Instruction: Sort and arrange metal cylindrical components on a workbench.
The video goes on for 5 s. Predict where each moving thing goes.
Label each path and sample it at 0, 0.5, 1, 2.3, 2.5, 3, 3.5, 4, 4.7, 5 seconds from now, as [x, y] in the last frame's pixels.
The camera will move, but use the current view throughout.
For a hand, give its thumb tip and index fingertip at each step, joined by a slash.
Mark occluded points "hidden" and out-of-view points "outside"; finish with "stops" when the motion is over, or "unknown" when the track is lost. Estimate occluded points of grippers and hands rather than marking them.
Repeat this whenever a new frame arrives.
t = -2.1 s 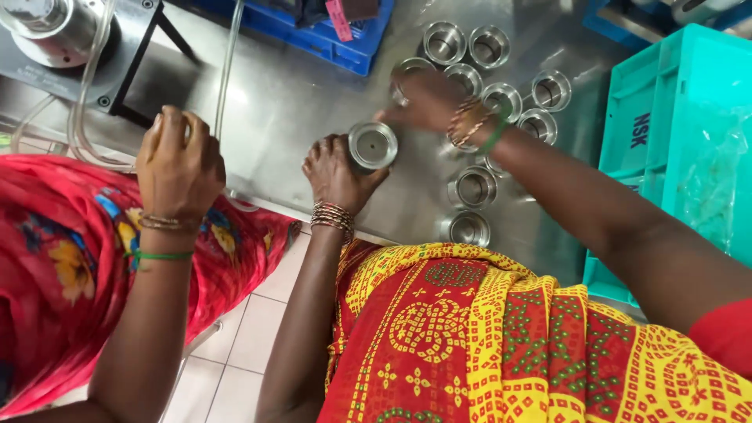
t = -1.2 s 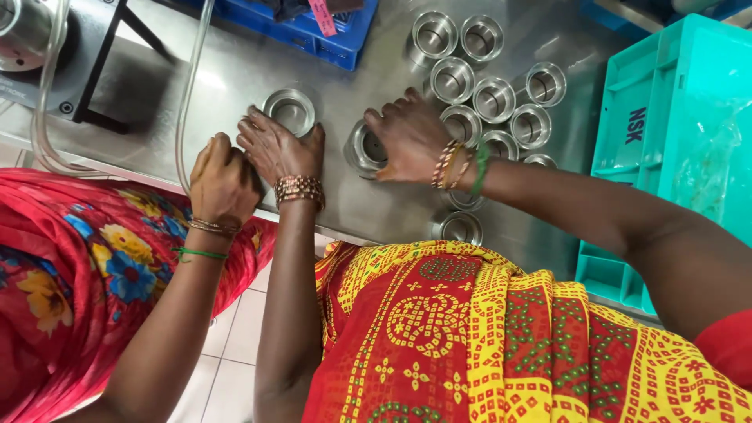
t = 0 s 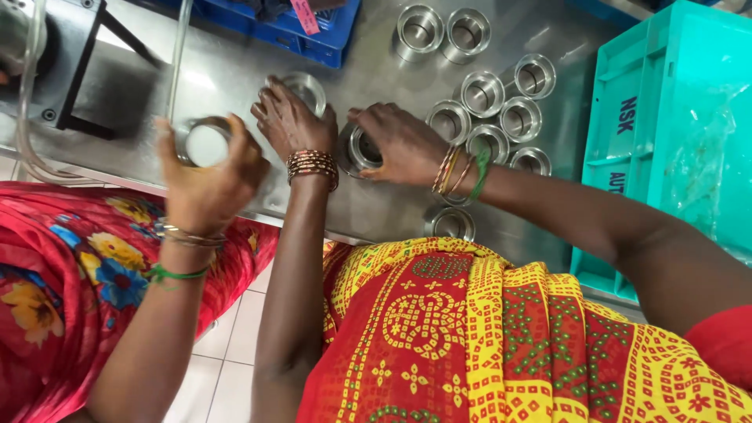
steel cylindrical sleeve: [300, 96] [296, 140] [296, 140] [296, 140] [296, 140] [296, 140] [296, 140] [296, 140] hidden hidden
steel cylindrical sleeve: [419, 28] [419, 28] [419, 28] [419, 28] [419, 28] [419, 28] [416, 27] [388, 150] [412, 142] [377, 176]
steel cylindrical sleeve: [468, 31] [468, 31] [468, 31] [468, 31] [468, 31] [468, 31] [468, 31] [468, 31] [467, 23] [423, 121]
steel cylindrical sleeve: [364, 147] [366, 135] [383, 145] [436, 162] [453, 161] [385, 119] [362, 134] stops
steel cylindrical sleeve: [448, 122] [446, 123] [444, 124] [469, 142] [468, 140] [422, 146] [430, 153] [367, 207] [270, 181] [270, 181]
left hand: [331, 110]/[266, 77] [389, 158]/[348, 105] [396, 154]/[363, 96] [413, 156]/[392, 103] [423, 146]/[391, 97] [361, 101]/[322, 72] [422, 158]/[397, 113] [375, 200]/[324, 173] [429, 154]/[398, 106] [401, 178]/[359, 136]
right hand: [362, 175]/[357, 109] [383, 111]/[400, 93] [442, 152]/[425, 97] [440, 160]/[427, 97] [445, 158]/[438, 107] [392, 164]/[395, 115] [421, 72]/[407, 11] [403, 177]/[373, 132] [454, 56]/[468, 3] [432, 150]/[419, 92]

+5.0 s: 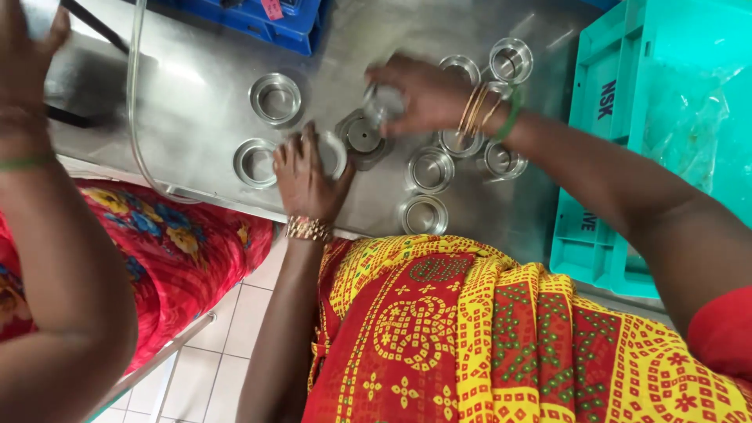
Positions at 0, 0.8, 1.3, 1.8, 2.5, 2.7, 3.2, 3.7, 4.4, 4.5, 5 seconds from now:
steel cylindrical sleeve: [325, 155] [262, 142] stops
steel cylindrical sleeve: [383, 103] [357, 130] [359, 106] [326, 114] [329, 91] stops
steel cylindrical sleeve: [458, 73] [435, 79] [424, 72] [391, 115] [432, 100] [400, 135] [328, 149] stops
steel cylindrical sleeve: [461, 139] [461, 139] [461, 139] [467, 133] [475, 125] [450, 112] [388, 110] [407, 103] [294, 137] [257, 119] [257, 119]
steel cylindrical sleeve: [430, 169] [430, 169] [430, 169] [430, 169] [430, 169] [430, 169] [430, 169] [434, 160] [392, 110] [390, 106] [402, 95]
left hand: [358, 159]/[312, 118] [385, 143]/[347, 94] [390, 122]/[343, 74] [346, 125]/[300, 84] [414, 126]/[394, 65] [373, 154]/[339, 101] [371, 148]/[331, 90] [418, 120]/[385, 68] [333, 138]/[291, 92] [374, 135]/[327, 77] [400, 130]/[406, 70]
right hand: [387, 130]/[372, 72] [410, 72]/[432, 19] [419, 102]/[423, 49] [376, 138]/[389, 96] [468, 152]/[444, 102] [440, 141]/[423, 80] [364, 113]/[414, 87] [419, 188]/[433, 142] [362, 94]/[401, 97] [372, 77]/[415, 95] [476, 125]/[466, 77]

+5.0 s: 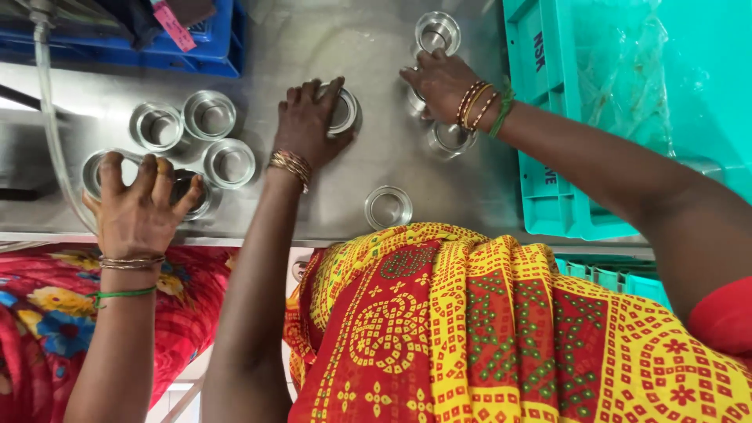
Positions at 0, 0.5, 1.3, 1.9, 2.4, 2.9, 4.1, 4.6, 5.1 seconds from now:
steel cylindrical sleeve: [437, 33] [437, 33] [377, 83] [329, 122] [342, 113] [284, 160] [274, 163] stops
steel cylindrical sleeve: [423, 92] [398, 106] [332, 109] [259, 181] [241, 200] stops
steel cylindrical sleeve: [336, 108] [270, 104] [256, 103] stops
steel cylindrical sleeve: [388, 208] [388, 208] [388, 208] [388, 208] [388, 208] [388, 208] [396, 162] [350, 123] [367, 132]
steel cylindrical sleeve: [451, 135] [451, 135] [451, 135] [442, 144] [435, 150] [337, 126] [344, 97] [315, 183] [342, 202]
left hand: [349, 140]/[340, 82] [302, 113]/[254, 70] [361, 135]/[318, 79] [295, 182]/[251, 147] [364, 124]/[331, 82] [312, 163]/[262, 133] [368, 117]/[341, 68] [343, 182]/[310, 143] [376, 148]/[367, 107]
right hand: [425, 120]/[404, 75] [396, 125]/[398, 85] unknown

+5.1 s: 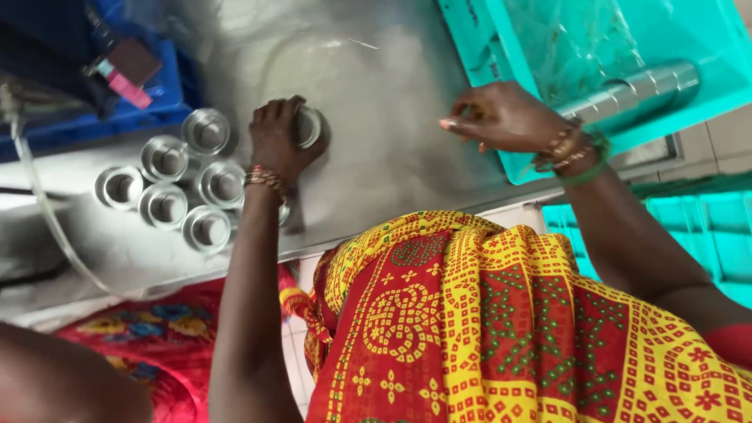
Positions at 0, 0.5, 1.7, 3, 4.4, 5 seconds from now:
steel cylindrical sleeve: [303, 126] [338, 166] [339, 228] stops
steel cylindrical sleeve: hidden hidden [570, 88] [411, 107] [412, 8] [412, 8]
steel cylindrical sleeve: hidden hidden [561, 97] [382, 130] [382, 120] [358, 107]
steel cylindrical sleeve: hidden hidden hidden hidden [393, 167] [422, 140]
left hand: [321, 138]/[298, 98] [343, 181]/[317, 138] [524, 149]/[496, 68] [380, 122]/[378, 89] [401, 184]/[366, 133] [403, 173]/[378, 104]
right hand: [443, 125]/[455, 125] [547, 169]/[538, 111] [585, 87]/[574, 39] [455, 100]/[466, 80] [412, 166]/[407, 153] [437, 137]/[455, 110]

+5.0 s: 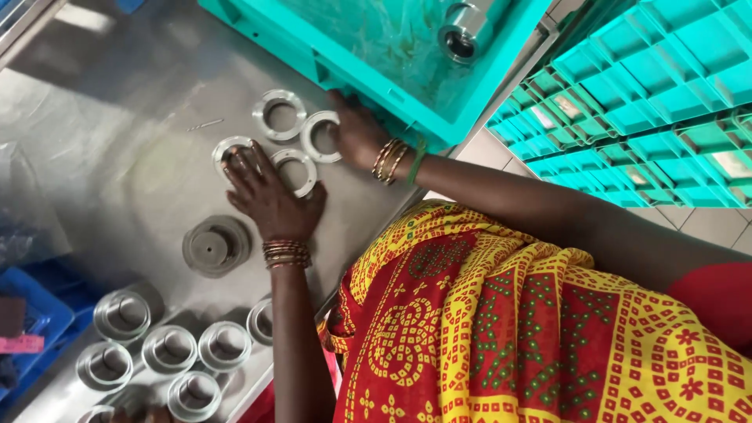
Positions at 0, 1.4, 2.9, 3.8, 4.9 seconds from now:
steel cylindrical sleeve: [237, 159] [191, 76] stops
steel cylindrical sleeve: [291, 174] [245, 89] stops
steel cylindrical sleeve: [325, 136] [269, 49] stops
steel cylindrical sleeve: hidden [281, 161] [260, 137] stops
steel cylindrical sleeve: hidden hidden outside [273, 258] [273, 258]
steel cylindrical sleeve: hidden hidden outside [352, 137] [318, 233]
thin metal pin: [206, 125] [206, 125] hidden hidden [284, 223]
left hand: [325, 183]/[253, 142] [278, 168]/[235, 164] [286, 228]/[248, 228] [182, 97]/[169, 88] [289, 263]/[256, 265]
right hand: [333, 129]/[331, 91] [290, 153]/[277, 137] outside [370, 110]/[371, 93] [298, 202]/[289, 199]

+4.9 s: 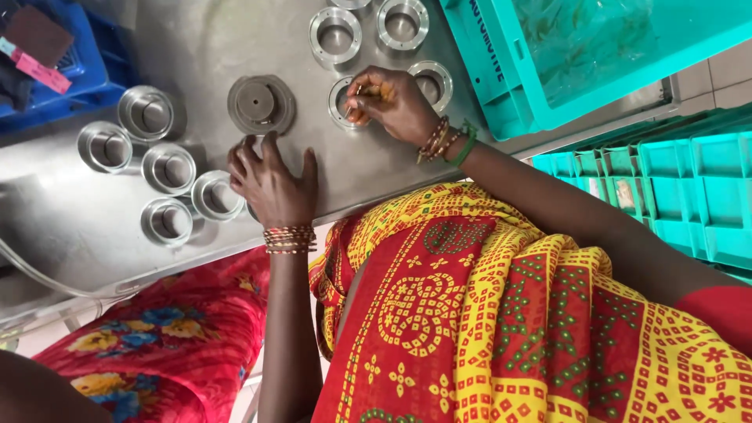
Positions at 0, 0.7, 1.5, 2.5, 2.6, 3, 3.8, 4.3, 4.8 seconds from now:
steel cylindrical sleeve: [350, 102] [350, 102] [359, 101] [270, 116] [242, 102] [257, 101] [287, 108] [308, 173] [225, 252]
thin metal pin: [357, 92] [362, 77] [390, 89] [407, 54] [404, 52] [398, 59] [383, 33] [359, 41] [376, 11]
left hand: [312, 154]/[280, 138] [303, 157]/[269, 141] [369, 142]/[356, 117] [310, 113]/[252, 98] [285, 104]/[224, 87] [296, 129]/[239, 56] [321, 117]/[267, 77] [333, 178]/[297, 142] [277, 170]/[232, 146]
right hand: [354, 103]/[348, 95] [350, 84]/[359, 84] [379, 94]/[385, 94] [404, 47]/[413, 51] [402, 47]/[410, 52] [396, 54]/[402, 59] [379, 31]/[388, 36] [351, 42]/[361, 46] [369, 10]/[379, 15]

